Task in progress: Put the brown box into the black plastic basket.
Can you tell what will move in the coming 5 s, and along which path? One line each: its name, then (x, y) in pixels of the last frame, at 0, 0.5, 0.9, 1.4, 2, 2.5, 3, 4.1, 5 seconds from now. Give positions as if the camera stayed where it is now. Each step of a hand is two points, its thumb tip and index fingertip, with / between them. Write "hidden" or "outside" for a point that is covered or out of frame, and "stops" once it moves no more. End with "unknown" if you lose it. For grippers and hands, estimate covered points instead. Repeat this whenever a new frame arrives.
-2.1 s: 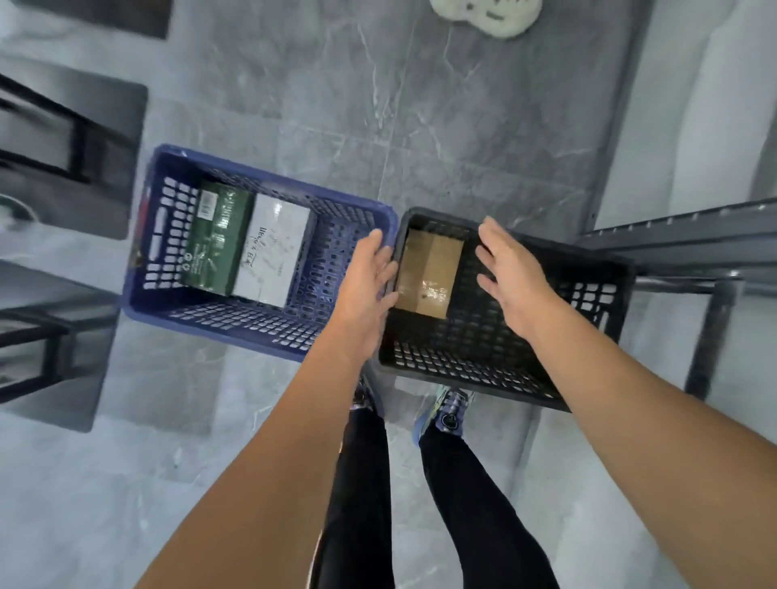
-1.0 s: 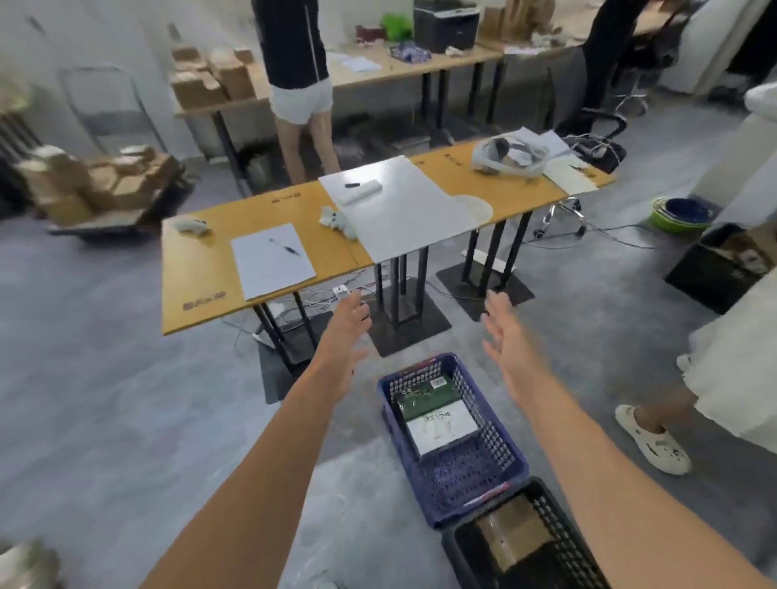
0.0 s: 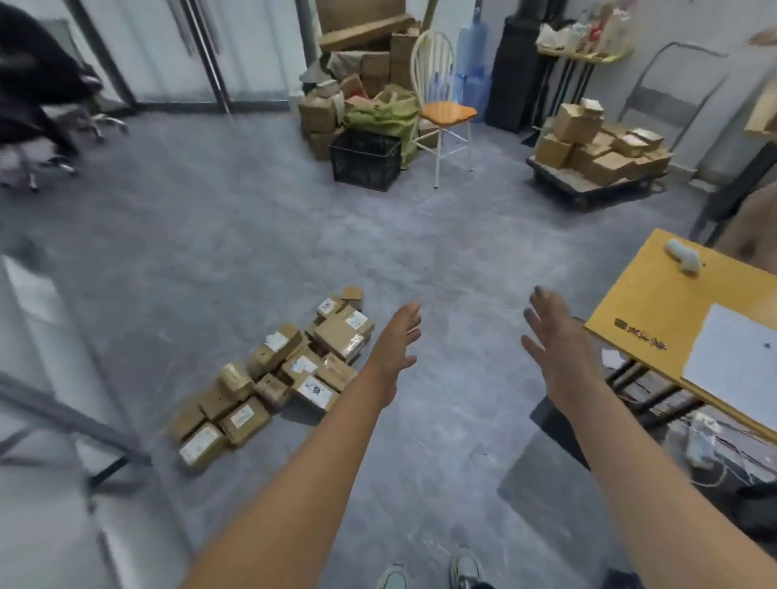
plain wide brown cardboard box: (339, 336) (339, 336) (339, 336) (339, 336) (339, 336) (339, 336) (339, 336) (340, 308) (370, 237)
left hand: (416, 304)/(419, 305) (320, 357)/(325, 357) (295, 383)/(293, 390) (245, 358)/(252, 367) (254, 327)/(262, 339) (292, 282)/(292, 294) (322, 299)/(321, 308) (324, 294)/(319, 297) (348, 206)/(361, 215)
right hand: (548, 291)/(537, 288) (423, 293)/(409, 298) (392, 307)/(382, 313) (327, 299)/(331, 307) (323, 283)/(327, 296) (349, 278)/(353, 291) (357, 314)/(361, 328) (364, 301)/(361, 308) (396, 241)/(400, 246)

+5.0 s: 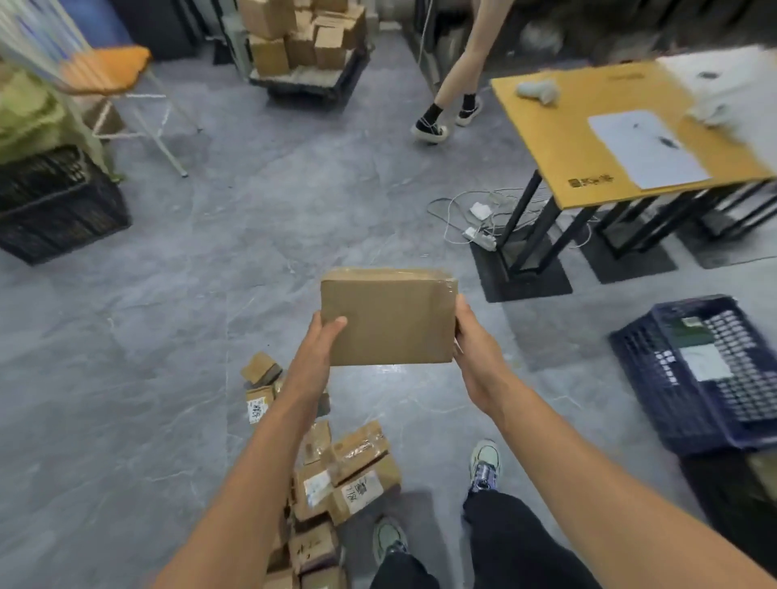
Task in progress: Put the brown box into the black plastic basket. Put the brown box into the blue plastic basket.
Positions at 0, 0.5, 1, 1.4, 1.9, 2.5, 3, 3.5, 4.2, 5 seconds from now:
plain wide brown cardboard box: (388, 317) (691, 333) outside outside outside outside outside outside outside outside
left hand: (344, 311)/(329, 299) (669, 314)/(653, 300) outside outside outside outside outside outside outside outside
right hand: (458, 293)/(435, 291) outside/(741, 329) outside outside outside outside outside outside outside outside

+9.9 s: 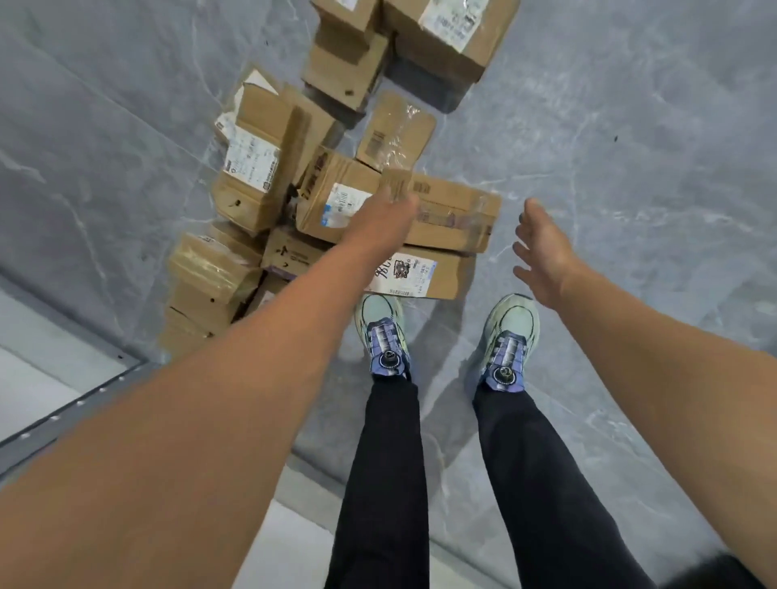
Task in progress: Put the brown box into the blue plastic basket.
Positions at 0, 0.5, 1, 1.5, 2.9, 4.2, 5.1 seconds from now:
brown box with clear tape and barcode: (441, 213) (445, 208) (660, 160) hidden hidden outside outside
left hand: (421, 191)/(407, 197) (429, 193)/(417, 188) (648, 131)/(590, 89) unknown
right hand: (526, 200)/(521, 216) (511, 194)/(489, 212) outside unknown

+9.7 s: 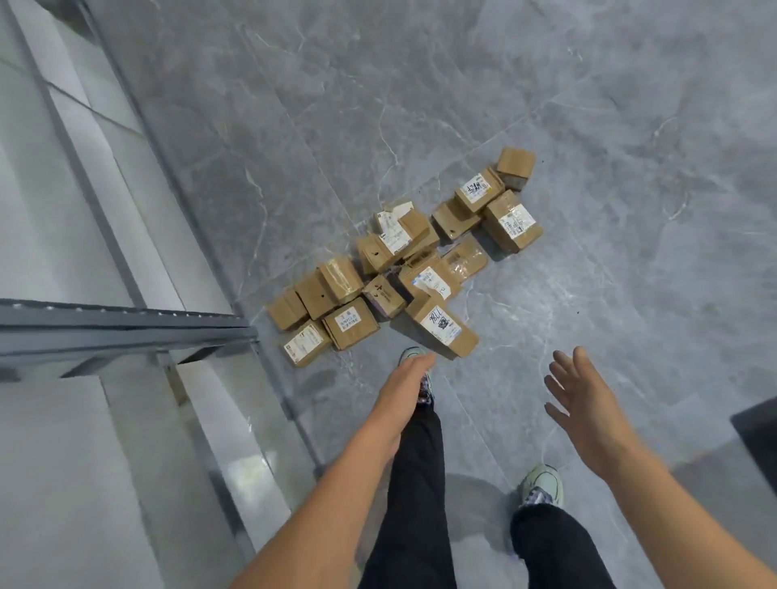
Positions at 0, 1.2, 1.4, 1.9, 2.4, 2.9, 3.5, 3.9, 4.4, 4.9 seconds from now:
long brown box with 7786 label: (443, 325) (446, 328) (458, 317) (548, 256) outside outside outside outside outside outside
left hand: (431, 360)/(436, 363) (435, 293)/(433, 294) (439, 285)/(432, 286) (506, 225)/(498, 221) outside/(748, 161) unknown
right hand: (571, 349)/(552, 353) (488, 322)/(482, 338) (508, 320)/(493, 328) (642, 268)/(613, 279) outside outside unknown

